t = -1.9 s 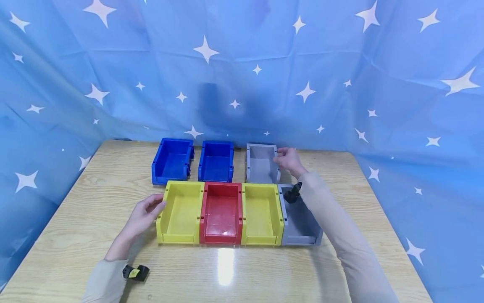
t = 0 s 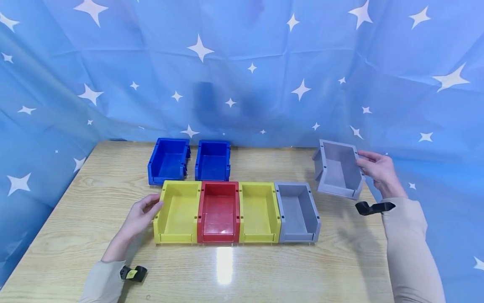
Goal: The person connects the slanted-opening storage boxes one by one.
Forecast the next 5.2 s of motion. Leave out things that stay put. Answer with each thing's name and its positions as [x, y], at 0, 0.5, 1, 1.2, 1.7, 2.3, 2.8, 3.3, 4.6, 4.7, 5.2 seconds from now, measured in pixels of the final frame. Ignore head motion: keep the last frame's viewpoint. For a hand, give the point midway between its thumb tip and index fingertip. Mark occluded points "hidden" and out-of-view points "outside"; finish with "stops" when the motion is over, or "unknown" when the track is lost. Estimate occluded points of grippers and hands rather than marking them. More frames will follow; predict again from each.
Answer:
gray storage box: [339, 169] [349, 191] [344, 204] [343, 205] [341, 206] [340, 207] [340, 207] [337, 210] [332, 210] stops
right hand: [364, 157] [371, 174] [366, 188] [364, 189] [361, 191] [342, 188] [330, 193] [325, 197] [315, 196] [312, 192] [276, 165]

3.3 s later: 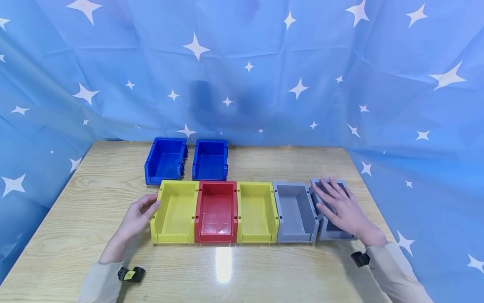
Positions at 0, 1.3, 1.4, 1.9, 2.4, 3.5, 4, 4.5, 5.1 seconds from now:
connected row of yellow, red and gray storage boxes: [234, 213] [235, 212] [235, 211] [234, 211] [235, 210] [223, 210] [213, 211] [203, 211] [200, 211]
gray storage box: [335, 210] [330, 210] [330, 210] [331, 209] [331, 209] [320, 208] [311, 208] [300, 208] [299, 208]
blue storage box: [210, 161] [210, 161] [210, 161] [210, 161] [210, 161] [209, 160] [212, 160] [227, 151] [265, 152]
left hand: [165, 199] [164, 199] [165, 199] [165, 199] [165, 199] [152, 200] [141, 200] [129, 199] [127, 199]
right hand: [322, 196] [313, 195] [310, 191] [274, 164] [247, 152] [230, 152] [231, 150] [248, 139] [287, 138]

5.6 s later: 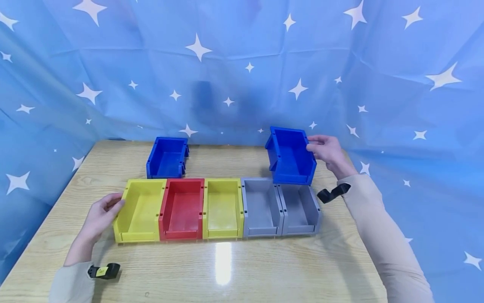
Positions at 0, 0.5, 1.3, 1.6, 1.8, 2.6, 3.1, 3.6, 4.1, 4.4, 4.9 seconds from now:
blue storage box: [291, 156] [318, 163] [343, 190] [343, 193] [342, 195] [341, 196] stops
right hand: [314, 143] [342, 151] [365, 175] unknown

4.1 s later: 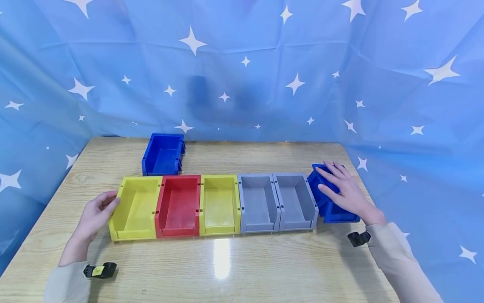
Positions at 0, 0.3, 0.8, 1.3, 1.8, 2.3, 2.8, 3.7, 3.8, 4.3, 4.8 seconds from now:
right hand: [326, 177] [323, 178] [321, 180] [321, 181] [321, 181] [319, 182] [317, 182] [317, 182] [318, 182] [316, 184] [312, 186]

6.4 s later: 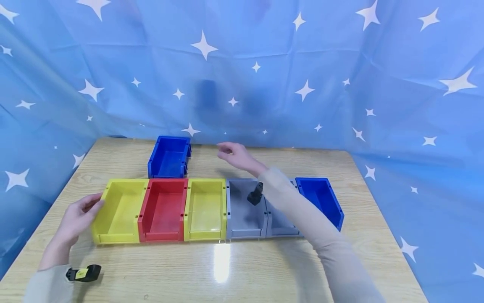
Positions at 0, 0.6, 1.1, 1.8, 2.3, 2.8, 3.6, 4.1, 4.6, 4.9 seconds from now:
connected row of yellow, red and gray storage boxes: [183, 210] [173, 210] stops
gray storage box: [284, 209] [275, 207] stops
blue storage box: [320, 205] [311, 204] [310, 209] stops
blue storage box: [169, 157] [169, 157] [169, 157] [173, 153] [179, 146] [204, 144] [262, 150] [301, 162] [333, 179] [346, 190]
left hand: [107, 198] [96, 199] stops
right hand: [222, 150] [196, 151] [190, 152] [193, 150] [202, 138] [227, 134] [286, 142] [327, 154] [359, 171] [373, 181]

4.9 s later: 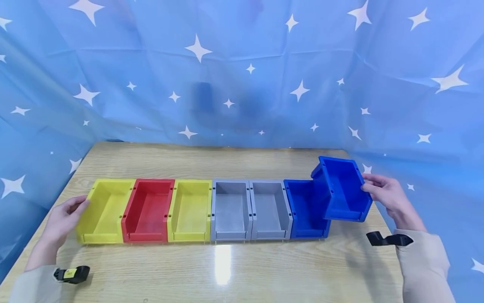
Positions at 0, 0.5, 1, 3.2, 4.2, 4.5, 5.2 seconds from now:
blue storage box: [342, 189] [351, 198] [352, 200] [349, 202] [349, 203] stops
right hand: [369, 179] [374, 189] [372, 191] [369, 182] [334, 184] [331, 186] [327, 190]

